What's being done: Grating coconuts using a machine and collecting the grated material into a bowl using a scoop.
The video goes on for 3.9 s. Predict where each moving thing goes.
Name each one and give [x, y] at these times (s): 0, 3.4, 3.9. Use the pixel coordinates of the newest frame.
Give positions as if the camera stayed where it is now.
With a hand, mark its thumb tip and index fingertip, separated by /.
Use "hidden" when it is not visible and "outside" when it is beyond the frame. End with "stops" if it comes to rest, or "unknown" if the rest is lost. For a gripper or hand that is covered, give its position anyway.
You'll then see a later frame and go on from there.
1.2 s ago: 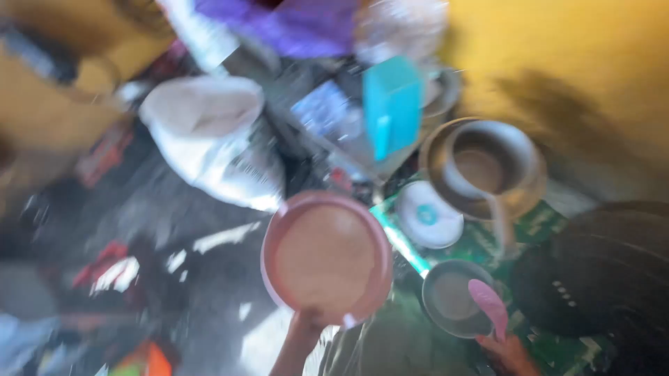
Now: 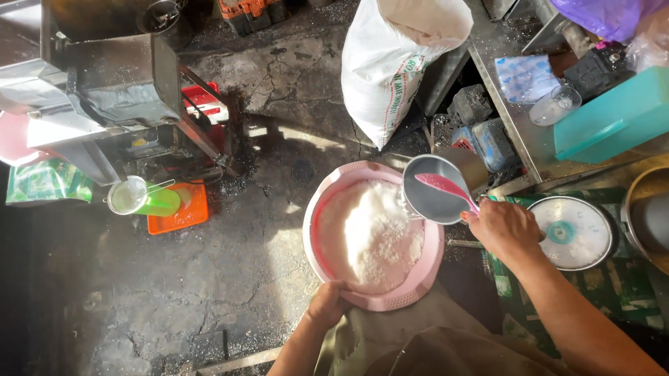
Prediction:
pink plastic basket of grated coconut: [373, 236] [390, 285] [423, 285]
pink plastic scoop: [447, 189] hidden [495, 269]
metal mug with handle: [442, 187] hidden [456, 212]
left hand: [350, 288]/[352, 288] [401, 355]/[397, 334] [417, 357]/[413, 359]

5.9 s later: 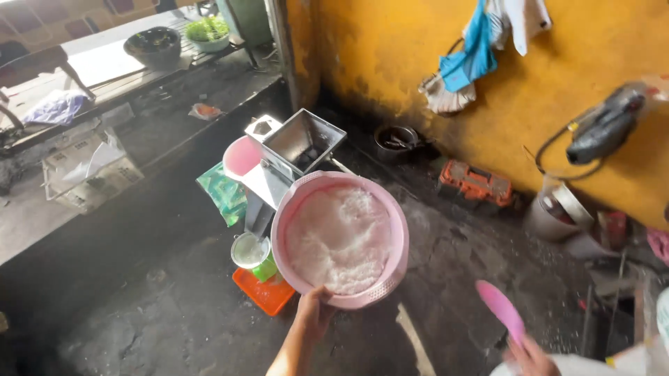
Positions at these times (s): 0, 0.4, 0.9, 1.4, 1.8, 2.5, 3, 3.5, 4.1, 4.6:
pink plastic basket of grated coconut: [340, 240] [350, 203] [348, 180] [357, 180] stops
pink plastic scoop: [504, 313] [379, 175] [364, 190] [350, 172] [362, 179] [364, 148] [313, 124] [328, 190] [351, 187] [336, 178]
left hand: [332, 289]/[332, 281] [312, 226]/[303, 228] [302, 184]/[296, 186] [314, 214]/[311, 219] [316, 213]/[307, 213] [312, 208]/[304, 209] [317, 208]/[315, 219] [303, 201]/[305, 209] stops
right hand: [492, 295]/[484, 285] [388, 195]/[390, 183] [372, 200]/[372, 202] [373, 165]/[358, 163] [371, 168]/[367, 172] [372, 140]/[365, 149] [333, 119]/[320, 121] [337, 171]/[341, 174] [356, 176]/[359, 173] [347, 170]/[351, 172]

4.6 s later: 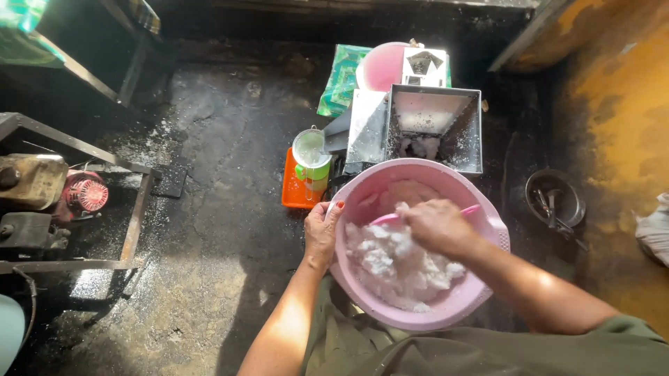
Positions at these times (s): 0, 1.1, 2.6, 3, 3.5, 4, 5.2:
pink plastic basket of grated coconut: [416, 244] [419, 246] [408, 245] [409, 245] [412, 247] [407, 248] [404, 252]
pink plastic scoop: [395, 218] [447, 254] [432, 276] [416, 226] [414, 232] [406, 234] [384, 240]
left hand: [345, 204]/[342, 212] [343, 210]/[341, 220] [339, 200]/[334, 211] [342, 198]/[337, 207] [343, 201]/[328, 195] [412, 274]/[397, 275] [362, 267]/[364, 261]
right hand: [414, 226]/[416, 230] [455, 263]/[459, 268] [428, 282]/[425, 277] [437, 272]/[432, 250] [409, 271]/[411, 258] [472, 213]/[471, 189] [469, 207]/[462, 184]

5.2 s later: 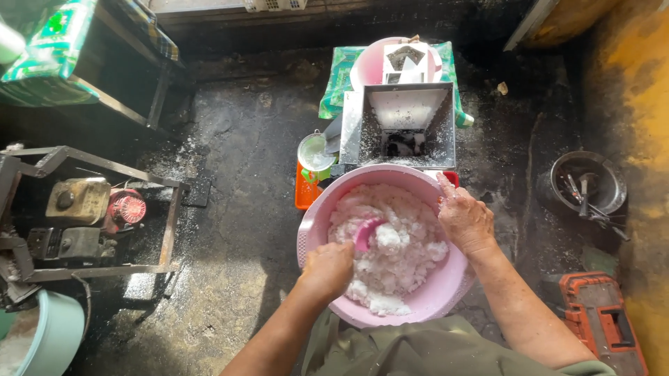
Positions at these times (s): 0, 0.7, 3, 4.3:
pink plastic scoop: [364, 236] [365, 230] outside [348, 217]
left hand: [343, 263]/[345, 257] [344, 244]/[351, 238] outside [327, 233]/[339, 225]
right hand: [445, 199]/[437, 176] [446, 196]/[440, 176] [408, 217]/[418, 184] [463, 232]/[476, 216]

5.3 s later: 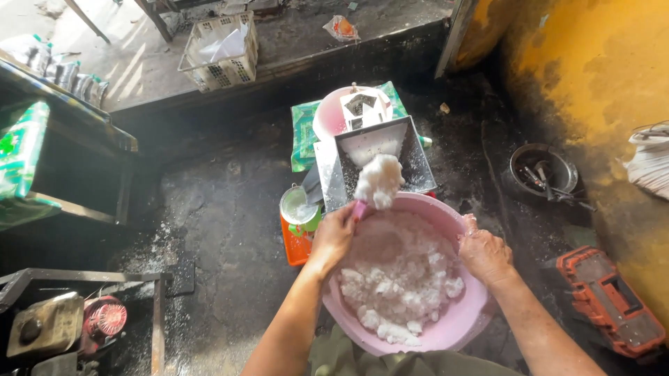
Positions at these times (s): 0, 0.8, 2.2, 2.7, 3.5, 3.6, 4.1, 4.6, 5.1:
pink plastic scoop: [365, 202] [349, 247] [375, 180] [350, 245] [345, 262] [342, 251] [378, 259] [364, 257] [375, 177]
left hand: [360, 220]/[363, 207] [332, 274]/[337, 264] [367, 203]/[365, 187] [340, 283]/[341, 258] [333, 287]/[342, 277] [329, 283]/[339, 269] [373, 262]/[375, 262] [352, 264]/[357, 266] [362, 206]/[361, 194]
right hand: [467, 238]/[470, 220] [462, 235]/[468, 215] [456, 230]/[460, 211] [458, 232]/[467, 214] [451, 232]/[458, 213] [448, 232]/[453, 214] [449, 232]/[453, 213] [446, 231]/[449, 216] [445, 229]/[446, 214]

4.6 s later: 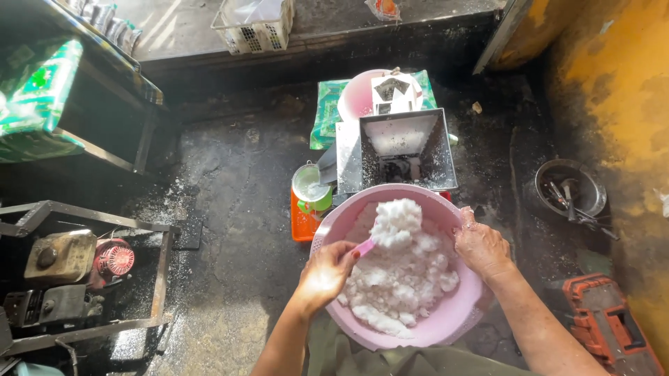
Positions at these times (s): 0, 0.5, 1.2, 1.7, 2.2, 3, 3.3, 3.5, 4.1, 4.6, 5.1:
pink plastic scoop: [372, 242] [396, 163] [366, 237] [394, 252] [375, 178] [335, 261] [353, 271] [377, 275] [373, 264] [383, 163] [390, 177]
left hand: [359, 247]/[363, 250] [378, 191]/[379, 179] [343, 264]/[349, 258] [384, 262]/[388, 259] [366, 210]/[371, 197] [308, 311]/[314, 282] [339, 295]/[339, 288] [363, 287]/[372, 282] [356, 276]/[369, 266] [375, 189]/[376, 181] [365, 221]/[366, 200]
right hand: [459, 231]/[466, 216] [459, 229]/[462, 214] [462, 229]/[459, 220] [472, 228]/[470, 223] [458, 228]/[457, 223] [465, 231]/[462, 225] [462, 228]/[459, 223] [465, 226]/[462, 223] [464, 224]/[458, 226] [457, 228]/[455, 227] [461, 230]/[460, 228]

